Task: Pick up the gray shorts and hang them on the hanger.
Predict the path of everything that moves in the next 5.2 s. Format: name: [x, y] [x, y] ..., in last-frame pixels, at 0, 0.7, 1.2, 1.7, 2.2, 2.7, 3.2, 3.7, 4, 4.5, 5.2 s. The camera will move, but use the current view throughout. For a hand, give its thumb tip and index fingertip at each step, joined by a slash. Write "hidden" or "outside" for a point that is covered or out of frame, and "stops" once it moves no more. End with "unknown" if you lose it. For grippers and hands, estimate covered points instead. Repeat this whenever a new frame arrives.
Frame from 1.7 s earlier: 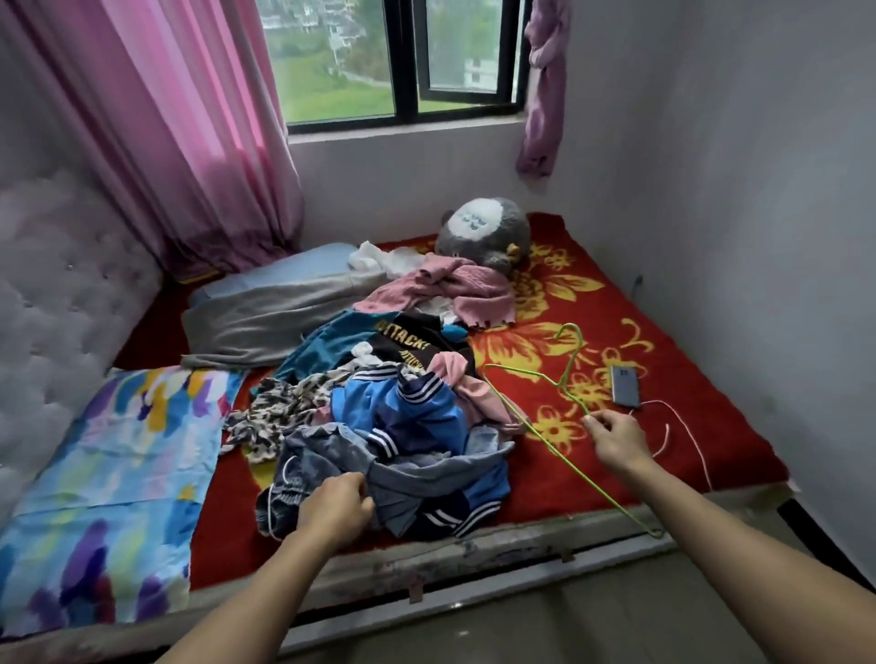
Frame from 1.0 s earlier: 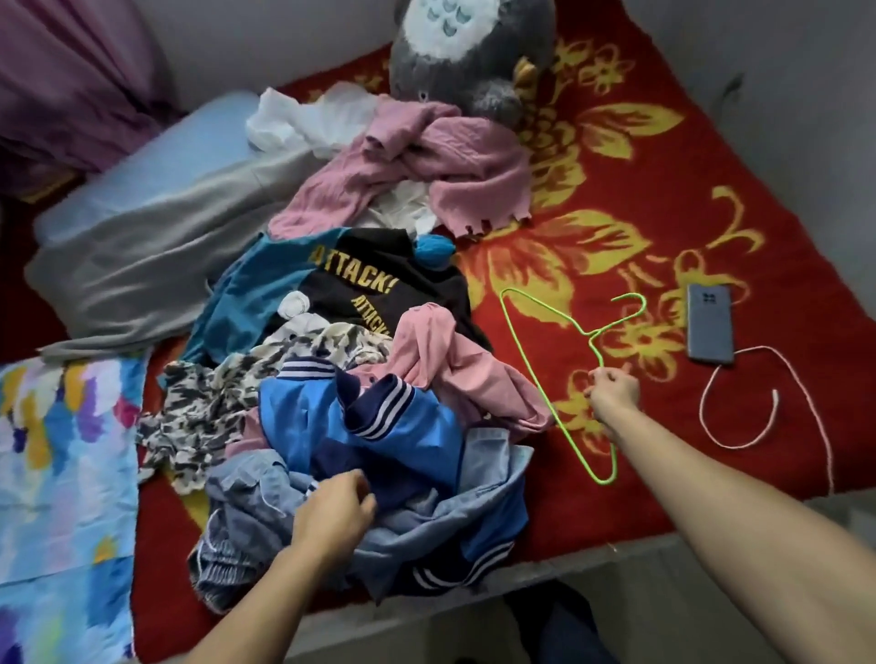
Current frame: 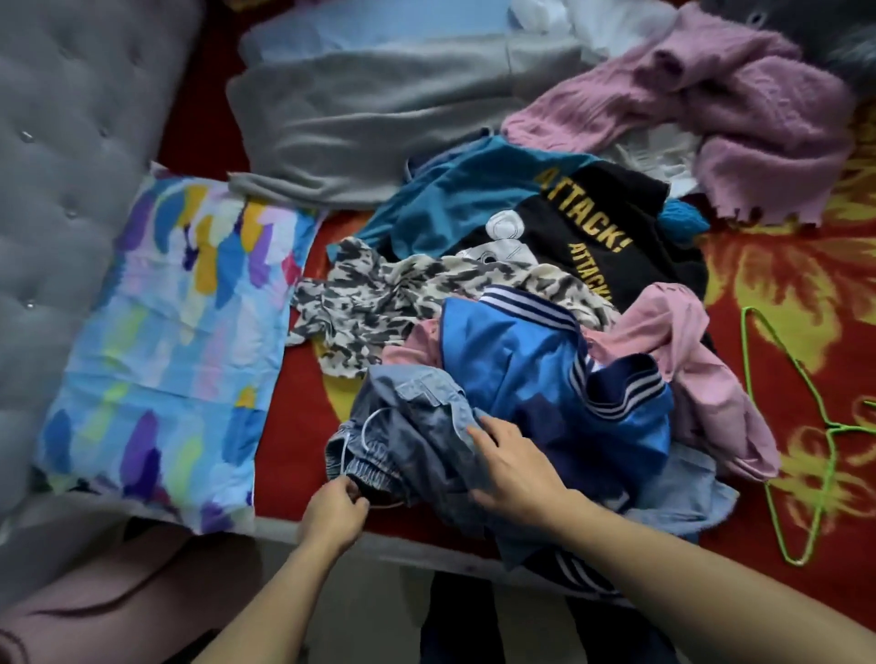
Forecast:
gray denim shorts: [431, 445] [560, 435] [557, 436] [538, 449] [518, 464] outside hidden hidden hidden [547, 413] [533, 424]
left hand: [364, 498]/[359, 491] [355, 422]/[364, 404] [444, 409]/[422, 382] [429, 392]/[430, 393] [400, 409]/[417, 402] unknown
right hand: [473, 487]/[470, 428] [677, 379]/[677, 378] [721, 459]/[722, 449] [520, 368]/[540, 371] [574, 380]/[546, 392] unknown

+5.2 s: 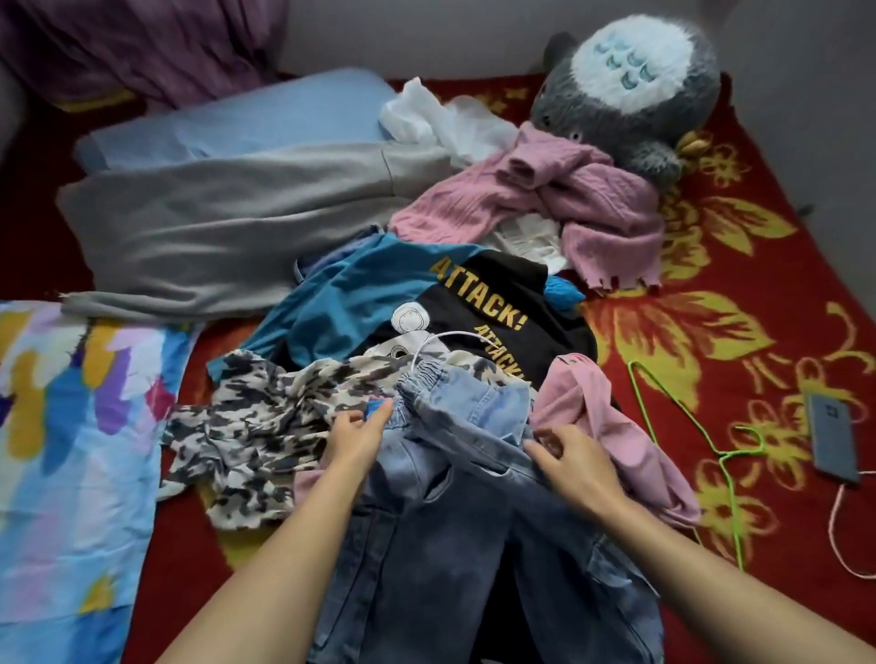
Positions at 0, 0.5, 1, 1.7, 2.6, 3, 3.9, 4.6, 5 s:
green wire hanger: [716, 456] [716, 456] [716, 456] [716, 456] [716, 456] [712, 449] [622, 255] [513, 366] [515, 462]
gray denim shorts: [479, 527] [494, 515] outside hidden [590, 561] [546, 503] [543, 488] [533, 500] [529, 532]
left hand: [391, 394]/[375, 425] [424, 430]/[439, 414] outside unknown
right hand: [525, 446]/[532, 448] [532, 470]/[533, 443] outside/[644, 653] unknown

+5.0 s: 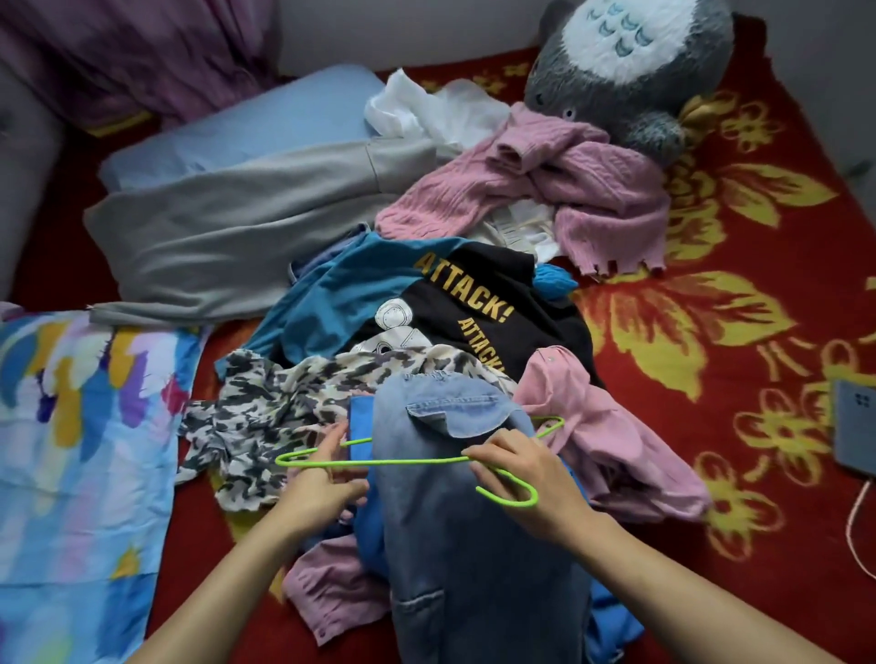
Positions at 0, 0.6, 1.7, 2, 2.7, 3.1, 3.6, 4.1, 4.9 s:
green wire hanger: [458, 460] [486, 517] [506, 622] outside hidden hidden hidden hidden hidden
gray denim shorts: [472, 527] [473, 538] outside outside hidden hidden hidden hidden hidden
left hand: [362, 488]/[357, 428] [434, 406]/[415, 373] outside outside unknown
right hand: [472, 463]/[465, 456] [500, 527]/[492, 508] outside/[518, 656] outside unknown

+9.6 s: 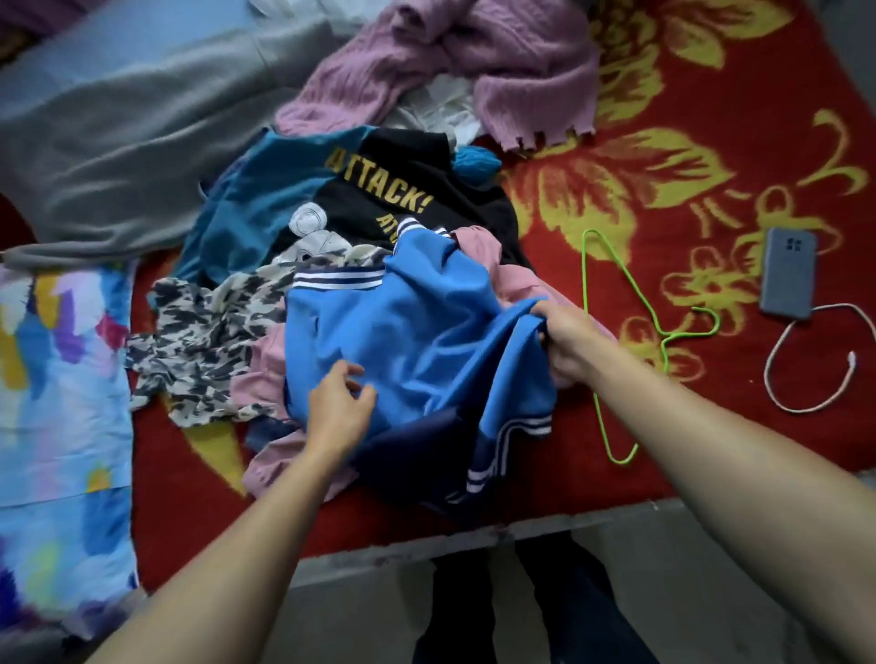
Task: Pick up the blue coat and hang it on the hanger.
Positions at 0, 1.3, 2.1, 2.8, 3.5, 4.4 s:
blue coat with striped trim: [424, 363] [439, 333] [409, 347] [412, 355] hidden outside
left hand: [369, 389]/[363, 376] [284, 346]/[270, 342] [285, 366]/[277, 357] [387, 406]/[396, 409] unknown
right hand: [528, 321]/[525, 318] [585, 219]/[580, 200] [539, 238]/[518, 193] [515, 347]/[513, 342] unknown

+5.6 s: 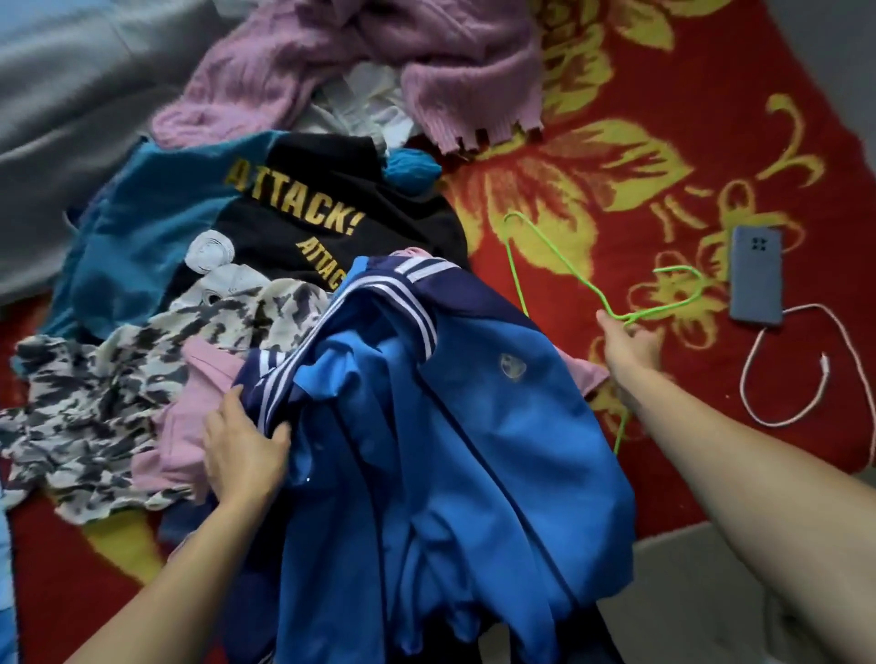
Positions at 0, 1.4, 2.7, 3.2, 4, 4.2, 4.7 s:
blue coat with striped trim: [438, 472] [325, 535] [304, 593] [281, 654] hidden hidden hidden
green wire hanger: [612, 318] [234, 335] [176, 355] [168, 359] hidden hidden hidden
left hand: [280, 427]/[237, 397] [118, 426]/[86, 403] [65, 426]/[91, 448] outside/[5, 452] unknown
right hand: [599, 309]/[602, 335] [209, 324]/[244, 363] [307, 320]/[326, 298] [178, 349]/[238, 339] unknown

